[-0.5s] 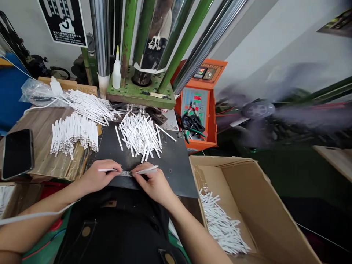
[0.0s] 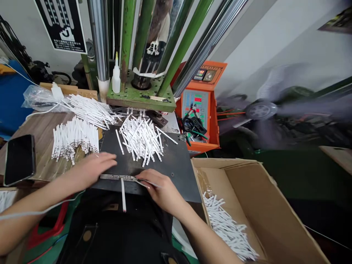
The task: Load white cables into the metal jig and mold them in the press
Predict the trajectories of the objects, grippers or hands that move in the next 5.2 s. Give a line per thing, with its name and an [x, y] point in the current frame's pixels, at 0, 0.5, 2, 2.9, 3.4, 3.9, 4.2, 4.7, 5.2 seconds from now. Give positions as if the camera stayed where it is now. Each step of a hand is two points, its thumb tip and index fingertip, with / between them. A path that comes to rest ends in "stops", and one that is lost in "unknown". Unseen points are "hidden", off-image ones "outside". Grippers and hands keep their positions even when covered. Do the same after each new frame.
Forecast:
slotted metal jig bar: hidden hidden hidden [138, 100] [136, 101] [137, 97] [160, 149] [158, 170] [159, 172]
small bunch of white cables: hidden hidden [97, 140] [113, 149] [110, 142] stops
short white cable: [144, 183] [153, 195] [145, 190] stops
left hand: [99, 163]/[116, 162] [105, 160]/[108, 158] [94, 165]/[109, 156] [97, 145]/[114, 140] unknown
right hand: [142, 178]/[135, 180] [146, 183]/[136, 182] [114, 158]/[104, 151] [157, 132]/[143, 122] [148, 91]/[150, 86] [156, 97]/[153, 94] [165, 157]/[159, 147] [152, 128]/[156, 127] [209, 165]/[205, 164]

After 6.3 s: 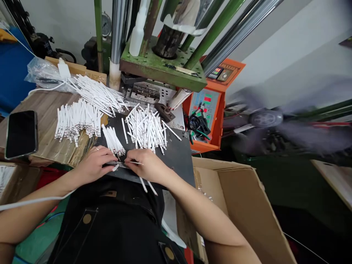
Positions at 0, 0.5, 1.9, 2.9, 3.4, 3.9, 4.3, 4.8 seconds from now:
slotted metal jig bar: [121, 165] [119, 164] [146, 90] [146, 97] stops
slotted metal jig bar: hidden hidden [158, 166] [158, 166] [158, 166] [158, 166] [139, 163] [138, 161]
left hand: [116, 166]/[117, 161] [114, 165]/[116, 160] [135, 94]/[144, 84] unknown
right hand: [128, 162]/[128, 166] [133, 165]/[126, 168] [156, 94]/[149, 89] [163, 186]/[161, 182] [165, 185]/[163, 182] [168, 179]/[166, 172] [153, 166]/[149, 163] [116, 142]/[117, 136]

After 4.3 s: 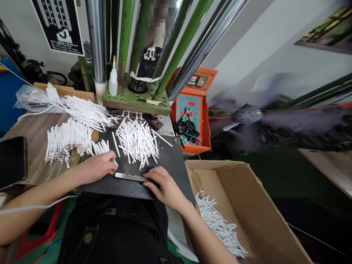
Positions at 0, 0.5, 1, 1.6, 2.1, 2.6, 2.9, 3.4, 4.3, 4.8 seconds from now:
slotted metal jig bar: [135, 177] [132, 176] [132, 176] [132, 176] [140, 178] [145, 179] [142, 178] [141, 180] [133, 177] [133, 177]
small bunch of white cables: [101, 148] [100, 155] [103, 158] [100, 155] stops
left hand: [113, 169]/[113, 172] [90, 158]/[91, 156] [99, 165]/[96, 147] [127, 160]/[126, 165] [135, 174]/[138, 176] [132, 178]/[140, 180] [131, 176]/[132, 179] [122, 178]/[123, 180] [127, 137]/[123, 125] [117, 134]/[124, 126]
right hand: [148, 181]/[144, 178] [109, 159]/[110, 152] [132, 159]/[128, 160] [143, 164]/[144, 166] [151, 180]/[146, 182] [160, 183]/[152, 184] [158, 182]/[152, 178] [168, 143]/[164, 140] [143, 139]/[150, 132] [125, 137]/[147, 124]

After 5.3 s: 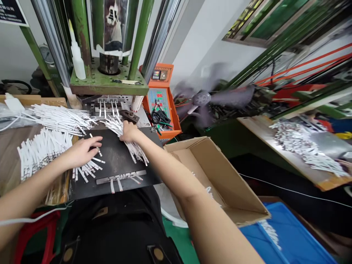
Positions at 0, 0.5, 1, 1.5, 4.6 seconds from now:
slotted metal jig bar: [108, 100] [108, 100] [108, 100] [108, 100] [114, 113]
large bunch of molded white cables: [127, 138] [127, 138] [169, 161] [206, 181] hidden
left hand: [97, 148]/[102, 137] [70, 175]/[74, 160] [115, 138]/[115, 134] [125, 134]/[123, 135] [100, 113]/[103, 110]
right hand: [120, 140]/[124, 127] [129, 144]/[126, 132] unknown

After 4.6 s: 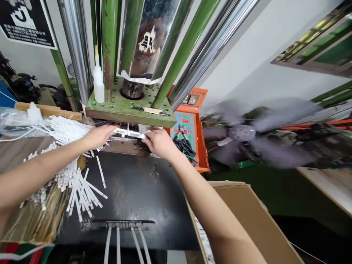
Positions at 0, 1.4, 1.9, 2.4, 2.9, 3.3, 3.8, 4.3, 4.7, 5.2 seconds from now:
slotted metal jig bar: [129, 133] [149, 200] [149, 200] [149, 200] [149, 200] [149, 200] [149, 200] [149, 200] [140, 222] [122, 224]
slotted metal jig bar: [123, 224] [125, 221] [123, 161] [123, 127] [125, 137] stops
left hand: [114, 133]/[118, 129] [98, 224]/[97, 223] unknown
right hand: [141, 137]/[140, 134] [152, 223]/[146, 215] unknown

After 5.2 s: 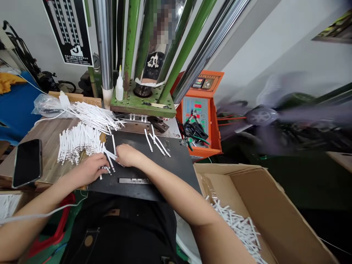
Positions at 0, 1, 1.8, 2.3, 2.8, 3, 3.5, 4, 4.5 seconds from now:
slotted metal jig bar: [137, 181] [143, 180] [141, 179] [142, 179] [147, 179] [148, 180] [137, 182] stops
small bunch of white cables: [106, 157] [112, 152] [112, 152] [112, 152] [112, 152] [112, 152] [112, 152] [120, 152] [119, 148]
left hand: [107, 168]/[110, 167] [137, 171]/[139, 171] [132, 162]/[136, 160] [136, 163]/[136, 164] [136, 174]/[135, 174] [134, 179]/[135, 182] [94, 165]/[99, 161] [111, 155]/[119, 151] [114, 165]/[124, 150]
right hand: [117, 159]/[116, 157] [160, 174]/[156, 175] [160, 181]/[154, 183] [166, 183]/[159, 184] [162, 182]/[158, 176] [164, 182]/[160, 179] [141, 167]/[135, 159] [128, 164]/[122, 153] [126, 163]/[119, 149]

